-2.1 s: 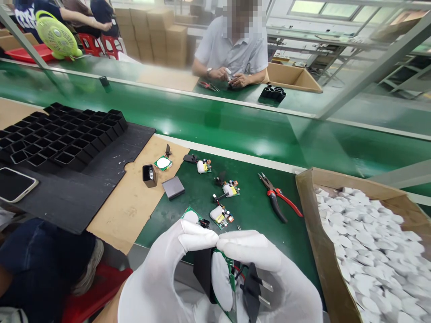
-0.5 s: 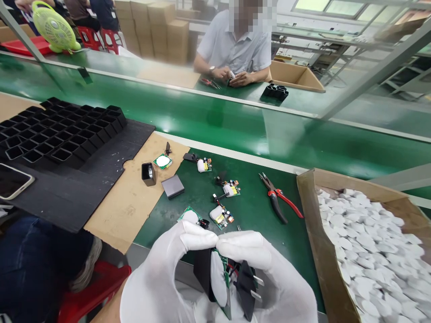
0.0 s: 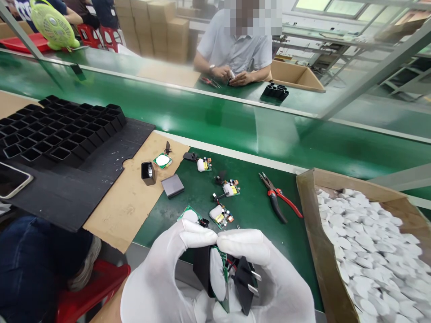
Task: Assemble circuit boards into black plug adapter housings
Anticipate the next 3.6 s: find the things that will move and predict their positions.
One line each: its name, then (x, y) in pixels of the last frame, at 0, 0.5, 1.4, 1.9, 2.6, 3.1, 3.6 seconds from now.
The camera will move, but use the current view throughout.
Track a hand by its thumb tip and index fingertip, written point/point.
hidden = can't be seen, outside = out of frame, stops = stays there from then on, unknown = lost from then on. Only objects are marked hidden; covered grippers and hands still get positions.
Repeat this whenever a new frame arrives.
green circuit board with white pad and plug cap: (223, 275) (224, 274) (221, 270) (219, 268) (226, 281) (221, 278) (217, 273)
left hand: (226, 320)/(215, 239) (222, 306)/(215, 238) (224, 304)/(217, 236) (225, 301)/(215, 236) (220, 296)/(212, 235) (223, 309)/(211, 237) (225, 317)/(210, 237)
right hand: (211, 305)/(224, 248) (212, 306)/(227, 246) (212, 292)/(223, 243) (204, 286)/(218, 240) (212, 304)/(230, 249) (209, 306)/(223, 250) (204, 295)/(218, 245)

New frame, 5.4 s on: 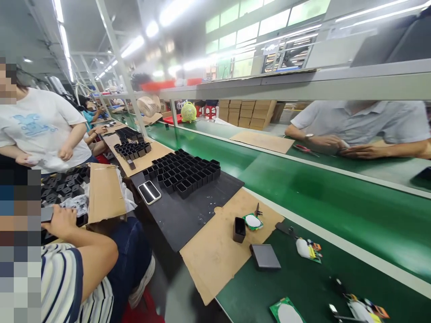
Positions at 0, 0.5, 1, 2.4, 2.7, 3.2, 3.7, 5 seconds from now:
black adapter housing: hidden outside (254, 294) outside outside outside outside outside
left hand: (153, 313)/(161, 282) outside (239, 272)/(262, 274) outside outside outside outside outside

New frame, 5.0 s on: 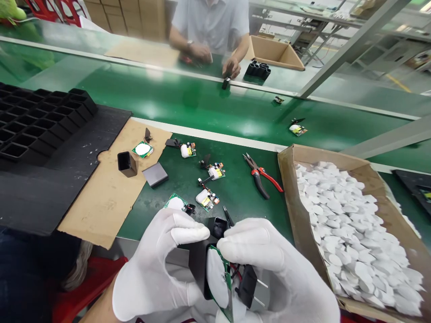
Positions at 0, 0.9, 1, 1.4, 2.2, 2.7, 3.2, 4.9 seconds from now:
black adapter housing: (200, 266) (195, 258) (194, 257) (188, 254) (190, 252) (191, 256) (190, 255) (199, 209)
green circuit board with white pad and plug cap: (223, 279) (215, 265) (214, 264) (208, 260) (210, 263) (210, 268) (206, 262) (213, 196)
left hand: (199, 262)/(207, 236) (200, 262)/(201, 230) (196, 260)/(200, 228) (193, 259)/(195, 227) (193, 255)/(195, 226) (201, 259)/(198, 230) (202, 258)/(197, 226) (202, 200)/(192, 187)
right hand: (215, 286)/(223, 255) (210, 286)/(216, 236) (209, 284)/(213, 239) (197, 280)/(201, 230) (204, 281)/(212, 236) (198, 293)/(208, 241) (196, 277)/(201, 237) unknown

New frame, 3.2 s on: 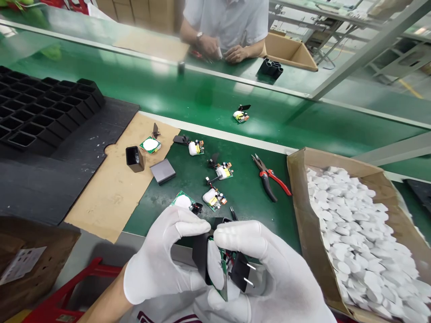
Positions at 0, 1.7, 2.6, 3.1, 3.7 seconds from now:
black adapter housing: (201, 257) (215, 212) (281, 213) (263, 210) (263, 209)
green circuit board with white pad and plug cap: (221, 266) (230, 199) (295, 209) (274, 209) (274, 209)
left hand: (211, 261)/(210, 228) (217, 202)/(208, 189) (163, 205)/(160, 201) (155, 204)/(156, 201) (156, 204)/(156, 202)

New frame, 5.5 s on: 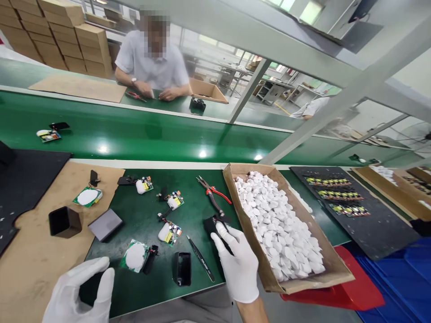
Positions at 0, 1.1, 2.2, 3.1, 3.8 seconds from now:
black adapter housing: (213, 227) (211, 225) (236, 271) (211, 243) (209, 223)
left hand: (105, 266)/(101, 261) (103, 265)/(100, 262) outside/(212, 305) (208, 269)/(196, 230) (69, 228)/(126, 200)
right hand: (219, 233)/(219, 224) (211, 231)/(209, 223) (243, 285)/(225, 254) (210, 258)/(210, 239) (213, 225)/(216, 219)

